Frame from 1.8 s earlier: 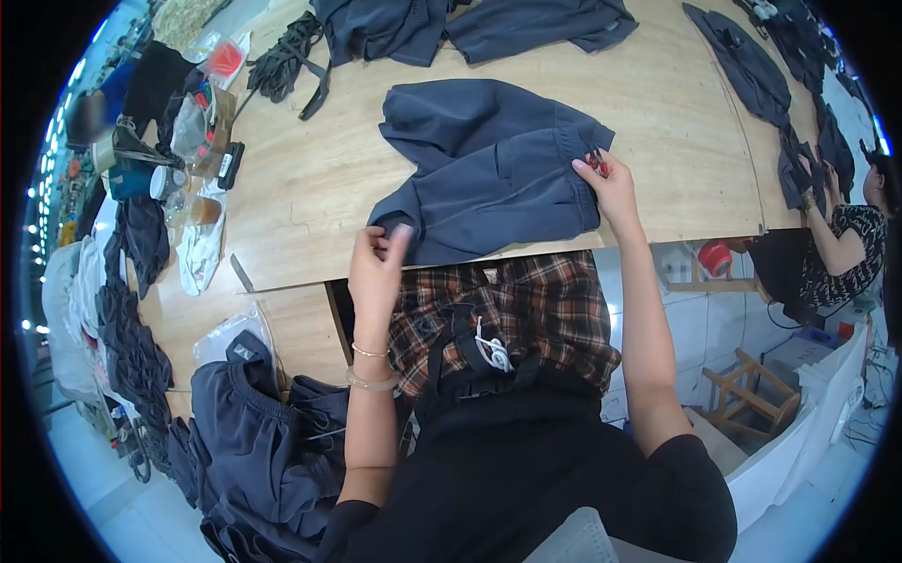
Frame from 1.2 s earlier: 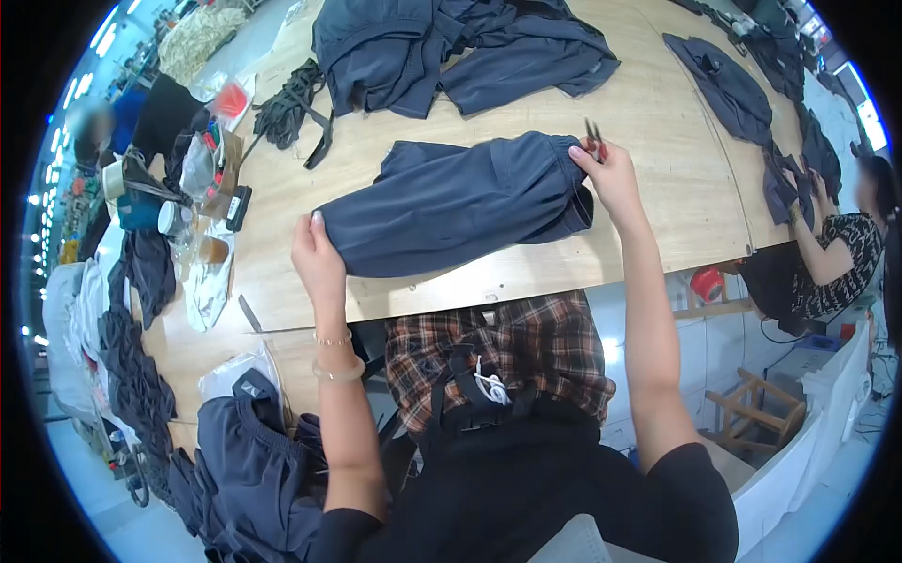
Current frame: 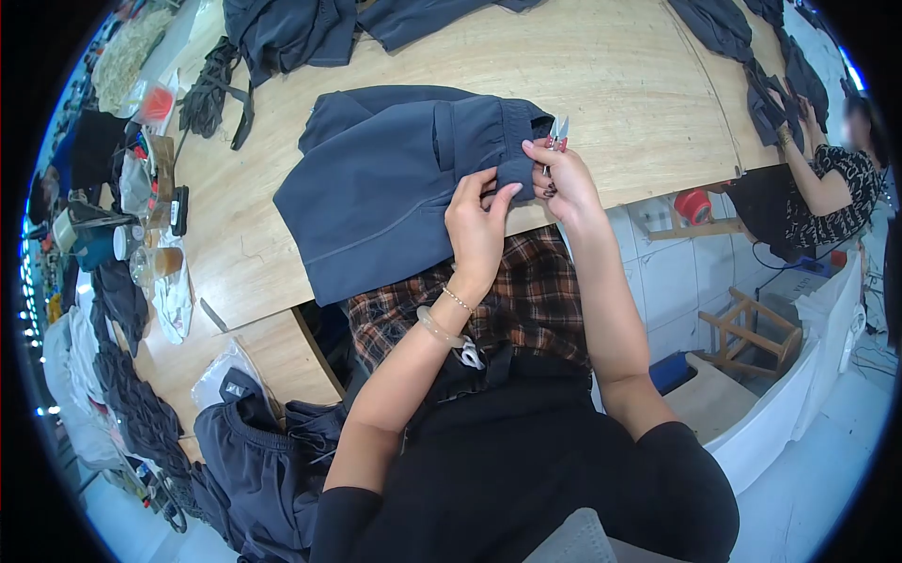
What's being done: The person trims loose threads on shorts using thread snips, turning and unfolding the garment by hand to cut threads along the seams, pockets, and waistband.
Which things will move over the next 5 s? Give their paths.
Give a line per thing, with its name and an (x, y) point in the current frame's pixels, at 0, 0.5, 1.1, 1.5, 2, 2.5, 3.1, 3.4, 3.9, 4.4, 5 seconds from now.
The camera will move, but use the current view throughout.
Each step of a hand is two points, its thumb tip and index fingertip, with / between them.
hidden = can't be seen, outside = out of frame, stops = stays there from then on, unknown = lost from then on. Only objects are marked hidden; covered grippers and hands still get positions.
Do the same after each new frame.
red-handled thread snips: (558, 139) (577, 137) (544, 203) (542, 200) (561, 172) (542, 217) (540, 206) (538, 209) (535, 209) (559, 180) (558, 167)
left hand: (515, 187)/(498, 173) (494, 179)/(495, 180) (499, 179)/(497, 181) (499, 178)/(500, 179) (516, 212)/(503, 194) (506, 200)/(499, 188) stops
right hand: (524, 141)/(535, 146) (573, 140)/(568, 138) (540, 209)/(552, 199) (537, 203)/(549, 191) (545, 179)/(543, 187) (540, 229)/(538, 238) (537, 217)/(535, 229) (535, 220)/(534, 234) (533, 220)/(532, 234) (554, 188)/(547, 190) (526, 176)/(532, 181)

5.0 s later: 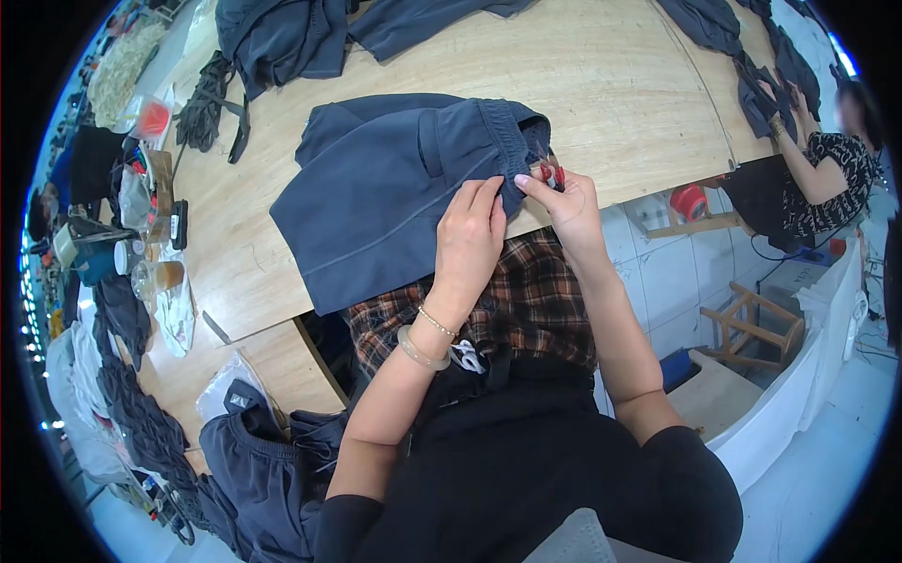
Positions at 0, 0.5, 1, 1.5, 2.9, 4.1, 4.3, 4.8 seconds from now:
red-handled thread snips: (550, 169) (540, 159) (526, 185) (538, 171) (431, 194) (571, 113) (588, 139) (576, 161)
left hand: (497, 203)/(498, 183) (488, 197)/(485, 189) (493, 196)/(492, 190) (466, 203)/(464, 201) (401, 215)/(396, 219) (545, 342)/(556, 315) (379, 277)/(375, 278) (314, 283)/(313, 288)
right hand: (518, 179)/(525, 184) (533, 168)/(548, 175) (527, 195)/(539, 179) (535, 181)/(549, 169) (433, 205)/(439, 188) (578, 112)/(566, 117) (564, 143)/(563, 152) (546, 174)/(554, 171)

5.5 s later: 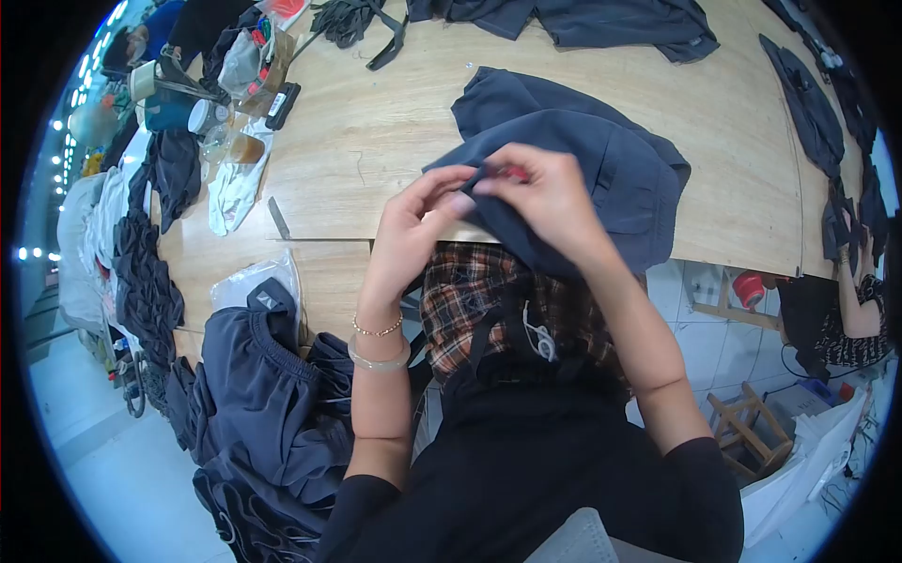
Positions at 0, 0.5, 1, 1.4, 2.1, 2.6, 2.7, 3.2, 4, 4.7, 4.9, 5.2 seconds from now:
red-handled thread snips: (510, 173) (773, 106) (587, 79) (574, 289) (605, 202) (631, 218) (599, 245) (675, 208) (627, 206) (583, 233) (588, 228) (648, 196)
left hand: (449, 184)/(468, 175) (476, 92)/(468, 75) (468, 128)/(462, 109) (461, 220)/(467, 210) (550, 228)/(544, 211) (509, 204)/(531, 202) (517, 206)/(539, 206) (517, 205)/(534, 200) (533, 211)/(537, 198) unknown
right hand: (486, 186)/(494, 166) (734, 94)/(727, 101) (564, 103)/(584, 108) (562, 303)/(560, 291) (564, 216)/(570, 208) (589, 214)/(598, 192) (571, 236)/(571, 200) (619, 201)/(628, 190) (617, 218)/(618, 224) (573, 243)/(574, 256) (578, 241)/(579, 250) (626, 199)/(621, 185)

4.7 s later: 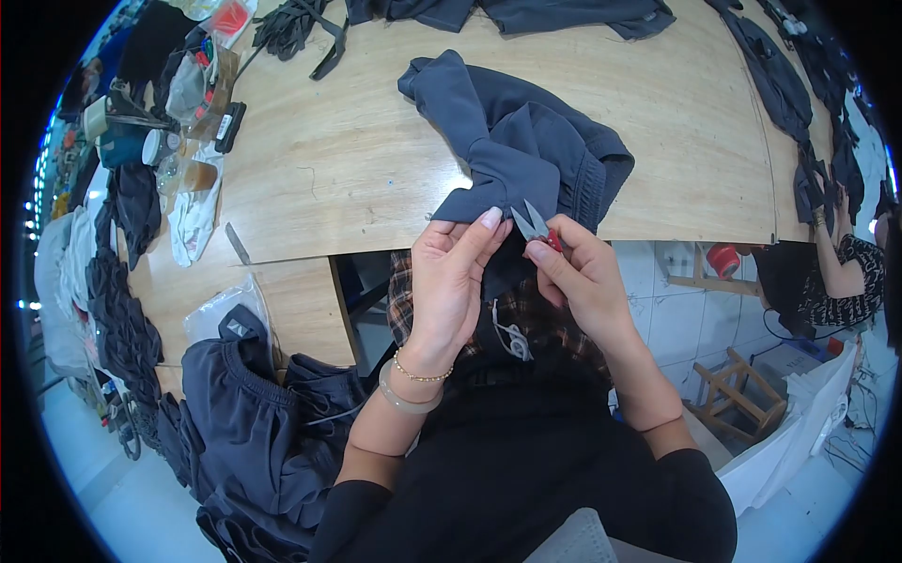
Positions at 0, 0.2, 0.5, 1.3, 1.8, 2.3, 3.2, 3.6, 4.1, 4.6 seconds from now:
dark gray shorts: (517, 160) (518, 160) (517, 161) (512, 151) (506, 157) (496, 154) (479, 148) (482, 154) (506, 161) (512, 168)
red-handled thread snips: (540, 231) (545, 225) (607, 185) (513, 197) (516, 188) (506, 207) (511, 202) (507, 183) (584, 189) (559, 166)
right hand: (530, 243)/(533, 255) (536, 240)/(537, 249) (583, 191)/(576, 176) (482, 203)/(488, 198) (509, 197)/(529, 187) (497, 222)/(525, 197) (496, 221)/(527, 198) (507, 202)/(537, 177) (537, 201)/(554, 193) (522, 178)/(519, 172)

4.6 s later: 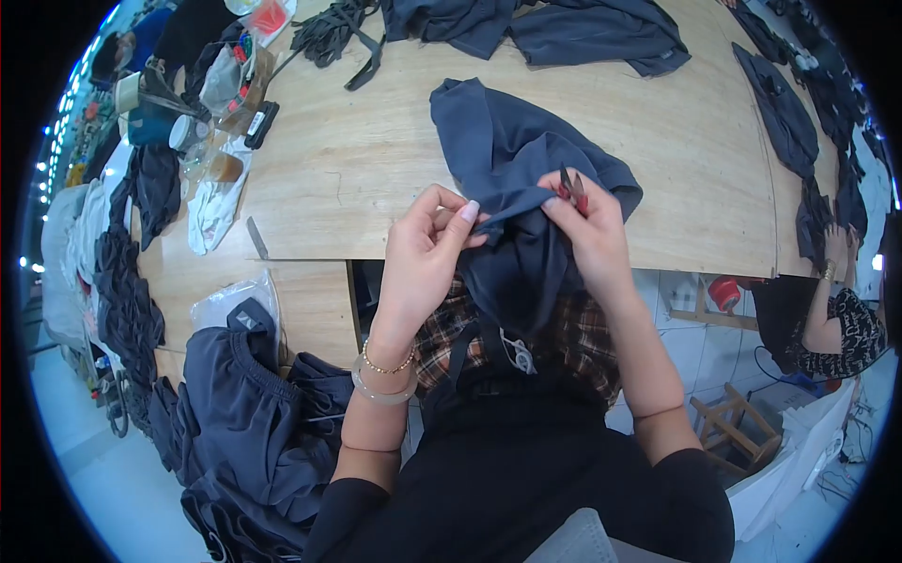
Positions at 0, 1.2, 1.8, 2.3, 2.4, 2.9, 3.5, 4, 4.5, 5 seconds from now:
dark gray shorts: (533, 190) (527, 195) (509, 182) (508, 177) (508, 176) (507, 177) (506, 180) (503, 189) (507, 176) (505, 182)
red-handled thread snips: (574, 191) (527, 176) (544, 182) (522, 193) (519, 196) (528, 195) (538, 201) (526, 172) (488, 220) (527, 189)
left hand: (465, 201)/(473, 210) (483, 198)/(492, 184) (480, 198)/(475, 194) unknown
right hand: (540, 200)/(538, 194) (499, 181)/(500, 167) (536, 190)/(547, 178) (522, 205)/(538, 186) (520, 205)/(535, 185) (531, 208)/(546, 186) (535, 218)/(544, 190) (499, 193)/(507, 198) (470, 235)/(464, 204) (515, 211)/(528, 181)

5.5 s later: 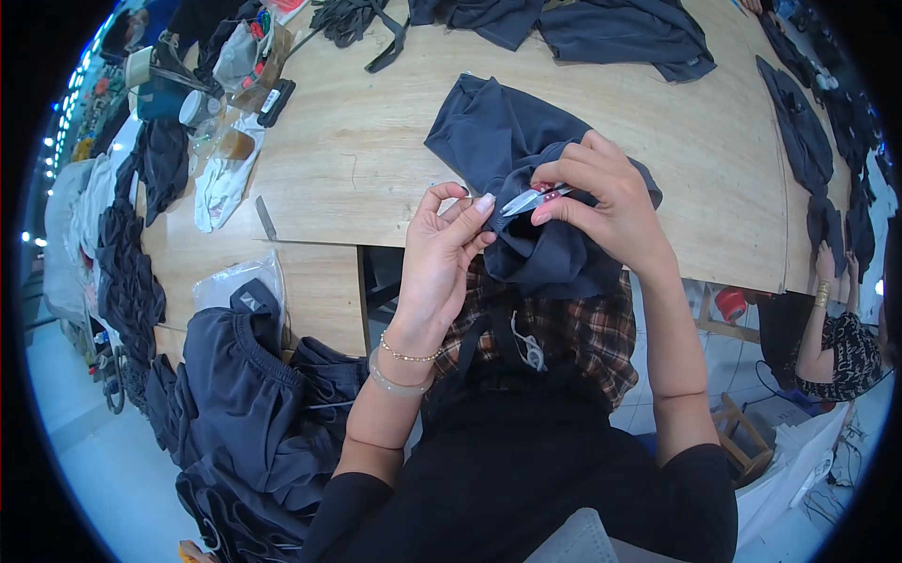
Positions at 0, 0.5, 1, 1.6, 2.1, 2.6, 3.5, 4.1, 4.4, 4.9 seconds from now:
dark gray shorts: (536, 179) (538, 190) (543, 193) (536, 212) (532, 208) (532, 98) (512, 94) (517, 105) (518, 105) (516, 113)
red-handled thread snips: (536, 198) (655, 155) (632, 265) (657, 244) (688, 203) (697, 84) (654, 125) (672, 144) (682, 153) (683, 151)
left hand: (480, 201)/(464, 188) (329, 182)/(340, 181) (511, 270)/(509, 265) (393, 237)/(395, 250) (385, 196)/(391, 193) (312, 54)/(339, 44) (463, 133)/(447, 123) (501, 147)/(483, 140) (446, 133)/(452, 142) (435, 140)/(431, 147)
right hand: (536, 222)/(545, 184) (632, 154)/(635, 148) (617, 259)/(625, 270) (637, 249)/(633, 236) (665, 196)/(666, 198) (686, 72)/(669, 56) (635, 126)/(636, 133) (655, 141)/(656, 154) (665, 149)/(662, 158) (665, 149)/(665, 152)

